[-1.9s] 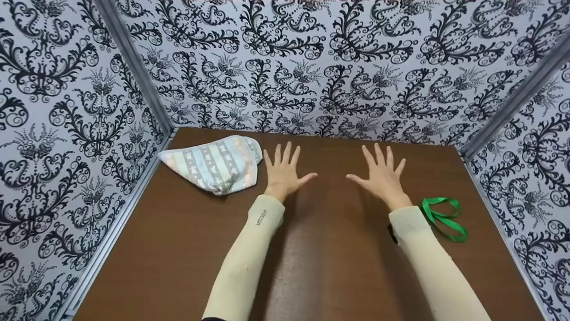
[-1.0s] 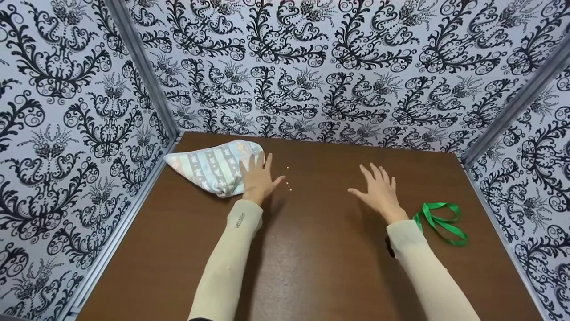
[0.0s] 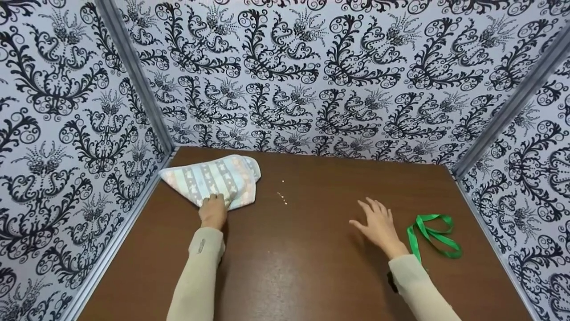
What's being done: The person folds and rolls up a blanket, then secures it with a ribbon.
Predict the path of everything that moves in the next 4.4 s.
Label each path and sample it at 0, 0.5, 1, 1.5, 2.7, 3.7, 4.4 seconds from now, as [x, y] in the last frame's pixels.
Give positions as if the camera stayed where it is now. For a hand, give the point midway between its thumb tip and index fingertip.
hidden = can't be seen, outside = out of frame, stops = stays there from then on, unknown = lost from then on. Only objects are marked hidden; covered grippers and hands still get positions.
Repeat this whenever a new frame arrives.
pastel striped blanket: [216, 180] [218, 182] [240, 186] [269, 195] [277, 202] [290, 213] [297, 222]
left hand: [224, 203] [229, 199] [249, 185] [277, 182] [296, 213] [262, 215] [318, 196]
right hand: [356, 213] [354, 219] [343, 218] [325, 217] [319, 220] [335, 217] [321, 201]

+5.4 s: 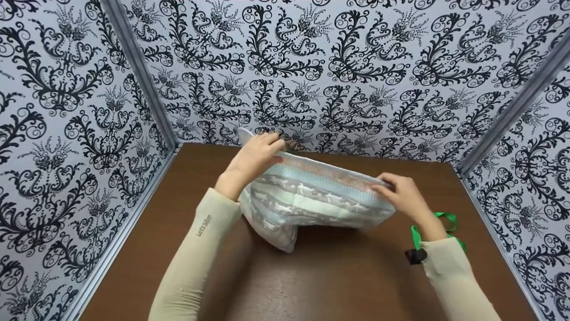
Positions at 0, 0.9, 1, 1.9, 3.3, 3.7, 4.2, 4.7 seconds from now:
pastel striped blanket: [307, 196] [318, 189] [320, 177] [316, 210] [313, 197] [314, 193] [314, 191] [313, 196]
left hand: [285, 157] [244, 142] [243, 127] [231, 240] [241, 223] [242, 215] [241, 214] [237, 218]
right hand: [374, 188] [414, 160] [424, 146] [386, 259] [389, 241] [388, 236] [389, 236] [392, 242]

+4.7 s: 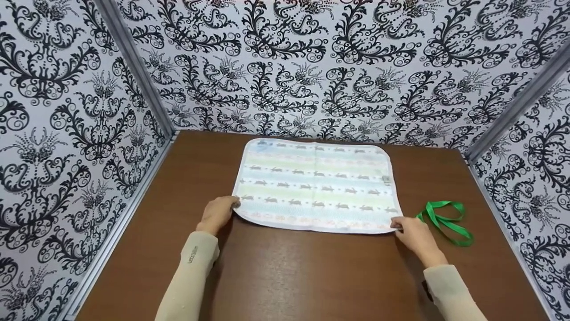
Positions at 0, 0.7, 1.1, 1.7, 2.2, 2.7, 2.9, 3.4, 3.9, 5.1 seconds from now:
pastel striped blanket: [315, 185] [315, 193] [314, 195] [315, 195] [314, 192] [315, 197] [316, 198] [316, 206] [316, 203] [316, 201]
left hand: [236, 209] [231, 207] [229, 212] [231, 208] [227, 199] [226, 197] [226, 195] [227, 193] [233, 179] [236, 193]
right hand: [396, 232] [397, 243] [396, 242] [402, 229] [407, 228] [409, 226] [408, 219] [405, 211] [403, 200] [397, 203]

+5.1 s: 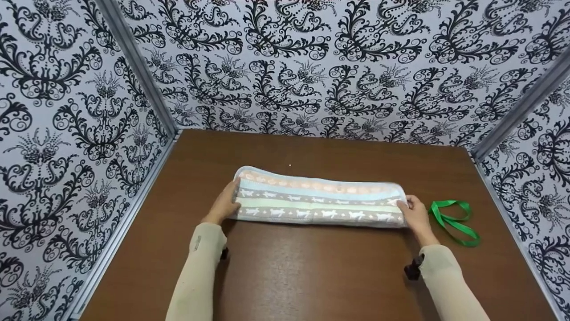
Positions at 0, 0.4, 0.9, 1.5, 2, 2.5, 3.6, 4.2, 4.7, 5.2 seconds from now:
left hand: [238, 193] [243, 198] [241, 207] [322, 243] [310, 244] [288, 242] [239, 221] [272, 233] [343, 245] [339, 243]
right hand: [402, 203] [400, 210] [402, 220] [327, 237] [336, 244] [360, 240] [403, 214] [387, 221] [382, 222] [382, 226]

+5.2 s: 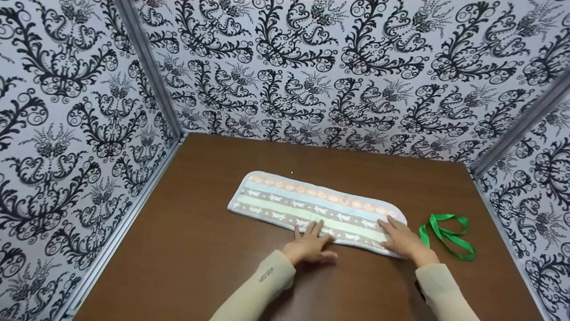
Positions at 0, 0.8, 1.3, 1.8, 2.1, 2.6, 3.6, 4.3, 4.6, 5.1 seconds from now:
pastel striped blanket: [318, 211] [330, 211] [331, 214] [329, 218] [328, 219] [328, 219] [329, 222] [324, 223] [323, 224] [323, 232]
left hand: [338, 251] [327, 219] [326, 225] [325, 240] [327, 253] [328, 266] [325, 293] [322, 283] [316, 280] [311, 283]
right hand: [381, 236] [371, 265] [354, 276] unknown

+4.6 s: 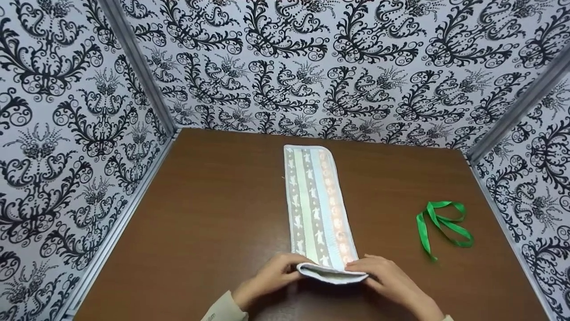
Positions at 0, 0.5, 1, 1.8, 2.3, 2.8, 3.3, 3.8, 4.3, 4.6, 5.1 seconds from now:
pastel striped blanket: [319, 216] [319, 224] [320, 221] [322, 205] [318, 207] [318, 206] [318, 208] [318, 207] stops
left hand: [314, 272] [308, 275] [303, 234] [306, 180] [294, 191] [296, 188] [293, 210] [295, 203] [298, 205] [307, 214] [307, 217]
right hand: [354, 275] [359, 286] [354, 236] [345, 205] [340, 205] [345, 200] [343, 217] [342, 215] [343, 212] [325, 227] [318, 234]

